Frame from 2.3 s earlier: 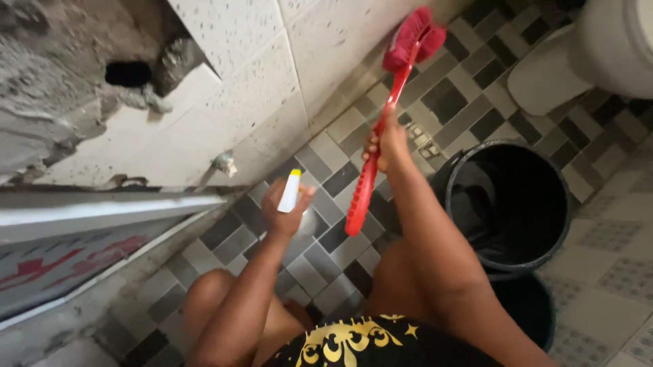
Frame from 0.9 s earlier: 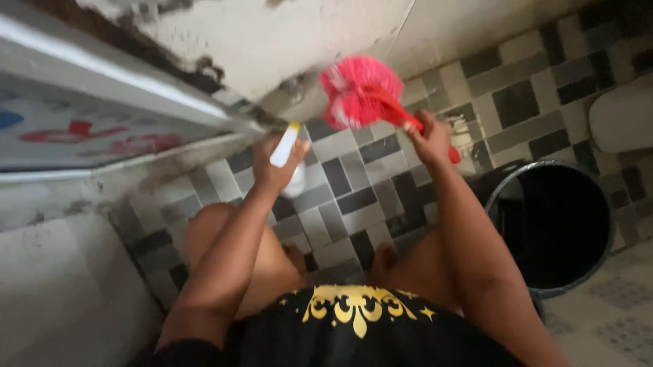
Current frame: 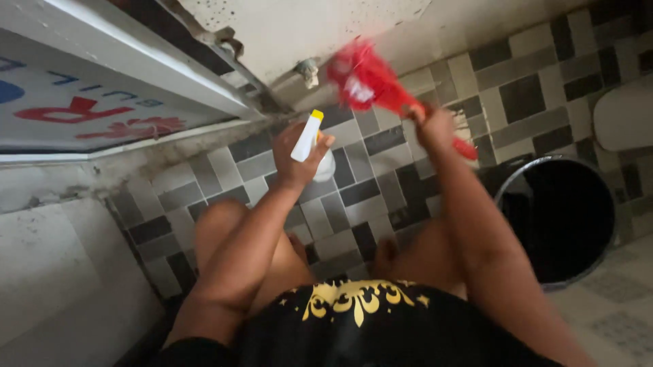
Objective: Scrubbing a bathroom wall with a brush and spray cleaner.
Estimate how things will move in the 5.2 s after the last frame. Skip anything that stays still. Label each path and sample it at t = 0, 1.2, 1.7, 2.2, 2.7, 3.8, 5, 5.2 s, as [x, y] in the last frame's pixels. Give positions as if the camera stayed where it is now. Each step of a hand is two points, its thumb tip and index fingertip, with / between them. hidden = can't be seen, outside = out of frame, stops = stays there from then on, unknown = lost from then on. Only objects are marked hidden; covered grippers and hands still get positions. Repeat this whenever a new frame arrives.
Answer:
red long-handled scrub brush: [396, 98] [385, 113] [458, 73] [496, 84] [430, 94] [380, 73] [378, 101] [395, 106]
white spray bottle with yellow nozzle: [315, 153] [325, 180] [322, 172] [321, 177] [328, 180] [338, 183] [265, 170] [244, 190]
left hand: [334, 141]/[320, 142] [348, 171]/[337, 164] [343, 171]/[334, 165] [343, 176]/[332, 166] [350, 180]/[338, 172] [358, 187]/[347, 176] [280, 151]/[260, 142] [251, 169]/[240, 156]
right hand: [407, 114]/[420, 117] [388, 112]/[412, 110] [444, 85]/[480, 73] [490, 85]/[519, 83] [426, 99]/[463, 89] [384, 80]/[427, 71] [394, 111]/[416, 113] [419, 115]/[433, 116]

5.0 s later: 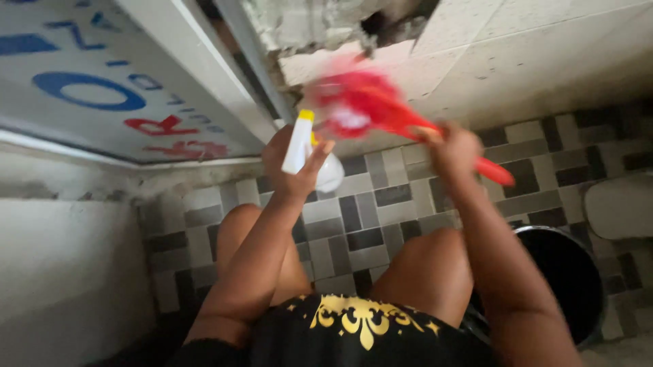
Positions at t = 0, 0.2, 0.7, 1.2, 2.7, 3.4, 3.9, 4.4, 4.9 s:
red long-handled scrub brush: [400, 120] [413, 126] [433, 104] [370, 123] [419, 153] [412, 169] [414, 189] [386, 207] [367, 213]
white spray bottle with yellow nozzle: [315, 160] [297, 174] [310, 178] [308, 185] [399, 207] [389, 207] [384, 234] [350, 254] [340, 266]
black rectangular plastic container: hidden hidden hidden hidden hidden [443, 214] [511, 221] [619, 29] [529, 183]
left hand: [332, 143]/[313, 136] [308, 155]/[295, 145] [319, 163]/[308, 155] [322, 172]/[312, 166] [415, 206]/[407, 193] [404, 209]/[396, 197] [408, 211]/[402, 204] [383, 236]/[382, 233] [372, 230]/[368, 230]
right hand: [414, 129]/[432, 133] [435, 135]/[446, 138] [439, 105]/[445, 110] [382, 124]/[411, 126] [467, 183]/[463, 182] [463, 217]/[470, 214] [536, 217]/[530, 211] outside [604, 179]/[555, 173]

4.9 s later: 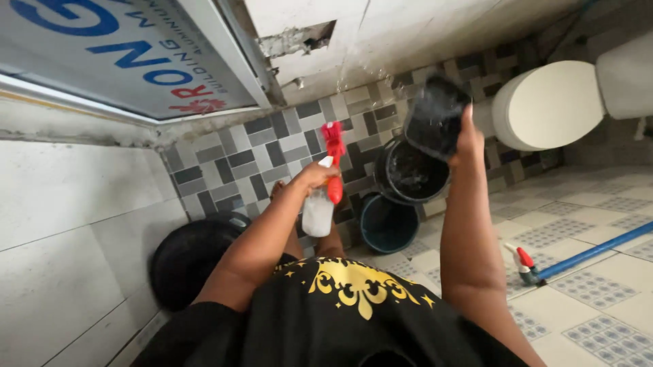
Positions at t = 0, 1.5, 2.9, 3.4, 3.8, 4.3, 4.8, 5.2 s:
red long-handled scrub brush: [335, 161] [328, 162] [389, 128] [398, 123] [405, 118] [412, 112] [423, 118] [414, 126]
white spray bottle with yellow nozzle: [318, 204] [312, 204] [360, 166] [380, 150] [389, 151] [386, 152] [389, 155] [384, 162]
black rectangular plastic container: [437, 117] [376, 145] [406, 162] [404, 190] [397, 178] [518, 11] [420, 187] [439, 140]
left hand: [340, 173]/[337, 175] [329, 175]/[325, 173] [377, 141]/[375, 138] [386, 137]/[382, 133] [395, 132]/[391, 129] [404, 124]/[400, 122] [408, 134]/[405, 129] [403, 139]/[400, 135]
right hand: [473, 105]/[452, 110] [408, 132]/[402, 133] [436, 161]/[438, 160] [404, 189]/[420, 195] [416, 180]/[419, 175] [566, 31]/[555, 25] [447, 191]/[447, 188] [469, 140]/[472, 149]

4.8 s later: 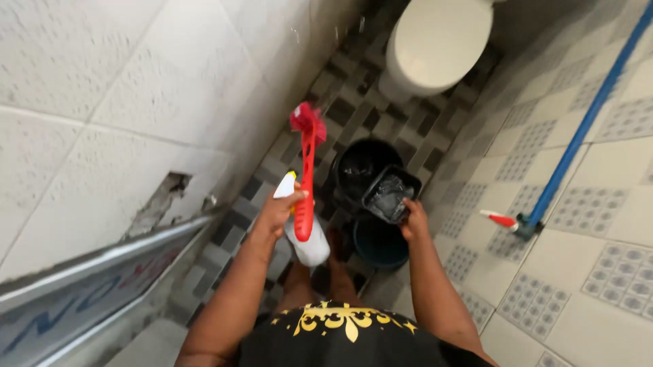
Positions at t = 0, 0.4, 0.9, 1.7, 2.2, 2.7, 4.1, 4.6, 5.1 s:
red long-handled scrub brush: [307, 168] [307, 181] [304, 173] [350, 187] [336, 183] [322, 152] [332, 142] [340, 150] [324, 139]
white spray bottle with yellow nozzle: [303, 226] [304, 236] [297, 230] [298, 171] [294, 163] [296, 162] [299, 152] stops
black rectangular plastic container: [391, 195] [372, 145] [365, 174] stops
left hand: [304, 195]/[301, 190] [305, 202]/[302, 197] [311, 206]/[302, 199] [302, 143]/[295, 153] [298, 141]/[290, 150] [299, 148]/[293, 150] [303, 136]/[297, 142] [300, 128]/[297, 137] [303, 138]/[300, 141]
right hand: [403, 197]/[403, 192] [380, 142]/[393, 144] [318, 185]/[306, 193] [347, 195]/[343, 197] [336, 191]/[332, 196] [314, 167]/[315, 169] [326, 160]/[328, 157] [339, 172]/[339, 177] [330, 156]/[323, 164]

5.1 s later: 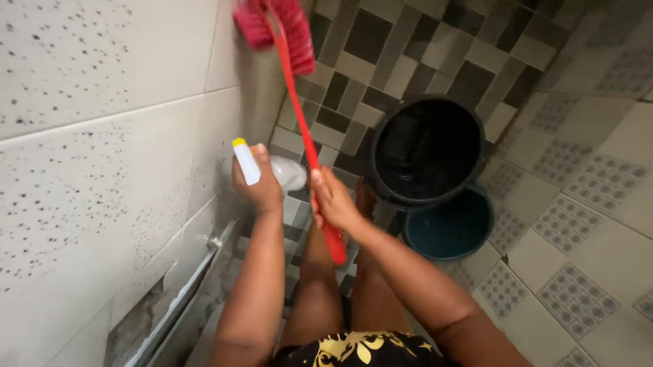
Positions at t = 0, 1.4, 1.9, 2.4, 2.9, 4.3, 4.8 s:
red long-handled scrub brush: [302, 120] [367, 126] [421, 148] [441, 142] [493, 132] [331, 166] [324, 161]
white spray bottle with yellow nozzle: [270, 170] [301, 150] [335, 211] [342, 217] [376, 196] [266, 194] [257, 197]
large black bucket: [426, 152] [426, 152] [398, 187] [389, 180] [430, 146] [505, 239] [505, 239]
black rectangular plastic container: [404, 141] hidden [390, 173] [373, 158] hidden hidden hidden
left hand: [261, 140]/[257, 145] [294, 129]/[279, 131] [346, 199]/[336, 190] [356, 215]/[351, 200] [384, 195]/[380, 179] [277, 190]/[255, 173] [267, 188]/[245, 174]
right hand: [319, 157]/[312, 168] [372, 148]/[368, 162] [424, 191]/[433, 176] [447, 184]/[447, 165] [476, 151]/[480, 139] [325, 202]/[325, 198] [322, 190]/[320, 185]

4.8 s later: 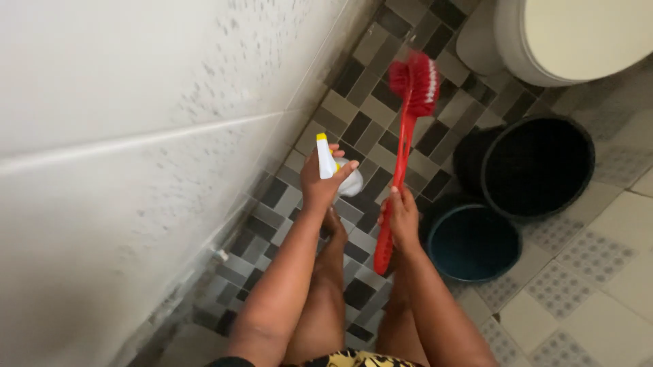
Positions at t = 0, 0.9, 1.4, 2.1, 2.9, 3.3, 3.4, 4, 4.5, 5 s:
red long-handled scrub brush: [402, 158] [402, 163] [399, 174] [398, 182] [377, 185] [354, 187] [374, 164] [344, 164] [327, 157] [325, 137]
white spray bottle with yellow nozzle: [340, 170] [336, 189] [341, 210] [342, 226] [344, 227] [328, 221] [331, 223] [329, 213] [337, 236] [356, 255]
left hand: [355, 163]/[334, 145] [350, 172]/[332, 163] [362, 196]/[341, 185] [362, 215]/[346, 214] [365, 214]/[350, 200] [342, 206]/[331, 197] [345, 204]/[333, 196] [339, 200]/[330, 191] [349, 229]/[346, 217] [376, 263]/[371, 243]
right hand: [394, 185]/[388, 183] [392, 174]/[388, 179] [394, 184]/[388, 185] [392, 191]/[389, 196] [370, 200]/[370, 193] [353, 213]/[355, 210] [364, 181]/[365, 181] [341, 192]/[342, 195] [349, 169]/[335, 173] [348, 152]/[346, 157]

